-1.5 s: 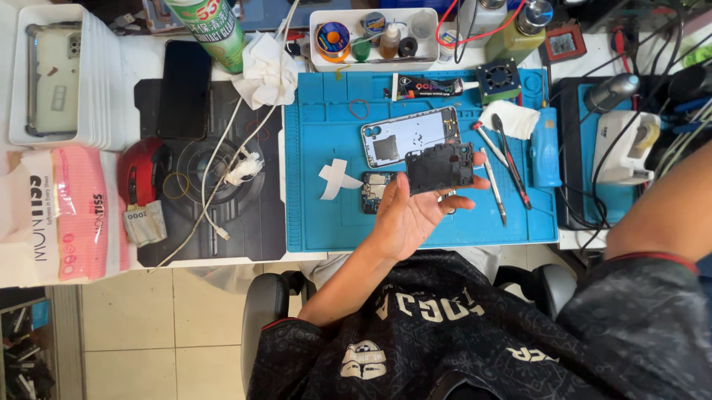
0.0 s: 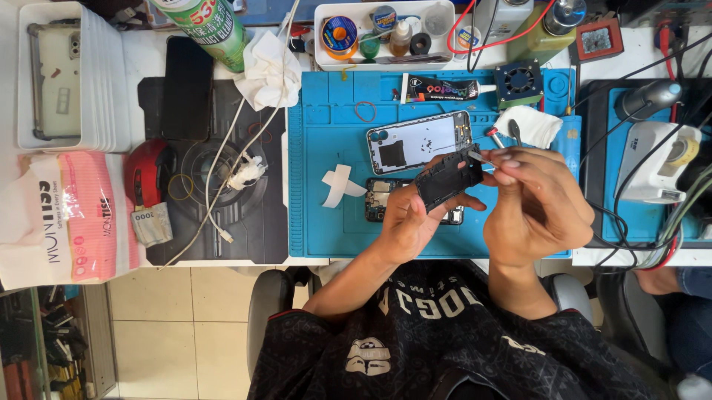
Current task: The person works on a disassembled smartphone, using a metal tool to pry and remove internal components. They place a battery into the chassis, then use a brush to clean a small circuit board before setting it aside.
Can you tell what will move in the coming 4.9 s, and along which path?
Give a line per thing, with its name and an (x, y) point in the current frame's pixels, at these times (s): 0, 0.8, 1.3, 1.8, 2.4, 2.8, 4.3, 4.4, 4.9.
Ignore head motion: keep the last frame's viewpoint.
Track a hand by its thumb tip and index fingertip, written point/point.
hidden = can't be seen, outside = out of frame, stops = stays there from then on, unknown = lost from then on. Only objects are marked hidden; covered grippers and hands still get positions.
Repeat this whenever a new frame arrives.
black plastic phone inner cover: (448, 179) (441, 171) (440, 173) (440, 169) (438, 167) (437, 165) (443, 178) (443, 177) (439, 173)
thin silver metal blade tool: (498, 162) (492, 152) (485, 149) (491, 149) (488, 147) (488, 146) (489, 156) (495, 157) (497, 155)
left hand: (413, 204)/(462, 170) (404, 190)/(460, 159) (405, 191)/(455, 159) (405, 185)/(458, 158) (401, 181)/(453, 158) (403, 181)/(450, 159) (414, 202)/(451, 138) (411, 198)/(455, 142) (409, 192)/(441, 144)
right hand: (499, 156)/(507, 159) (503, 151)/(505, 149) (493, 146)/(501, 141) (505, 143)/(507, 142) (501, 139)/(501, 137) (497, 142)/(501, 136) (500, 156)/(504, 154) (505, 155)/(508, 150) (507, 152)/(510, 148)

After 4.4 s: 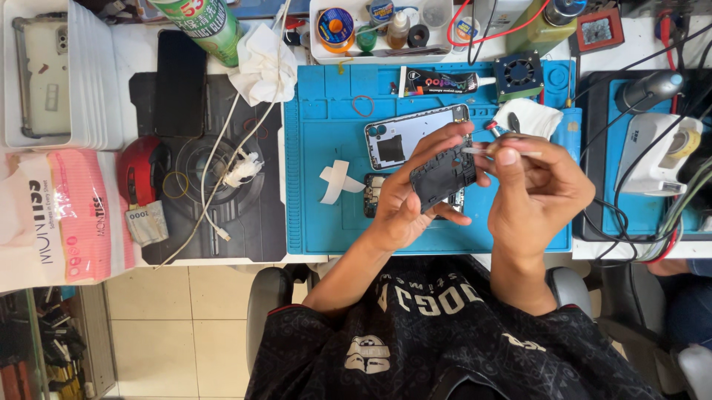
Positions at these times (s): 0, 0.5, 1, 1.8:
left hand: (411, 196)/(455, 137) (408, 190)/(440, 140) (405, 187)/(436, 135) (400, 180)/(440, 131)
right hand: (506, 150)/(510, 145) (509, 147)/(511, 143) (491, 150)/(498, 144) (500, 153)/(503, 153)

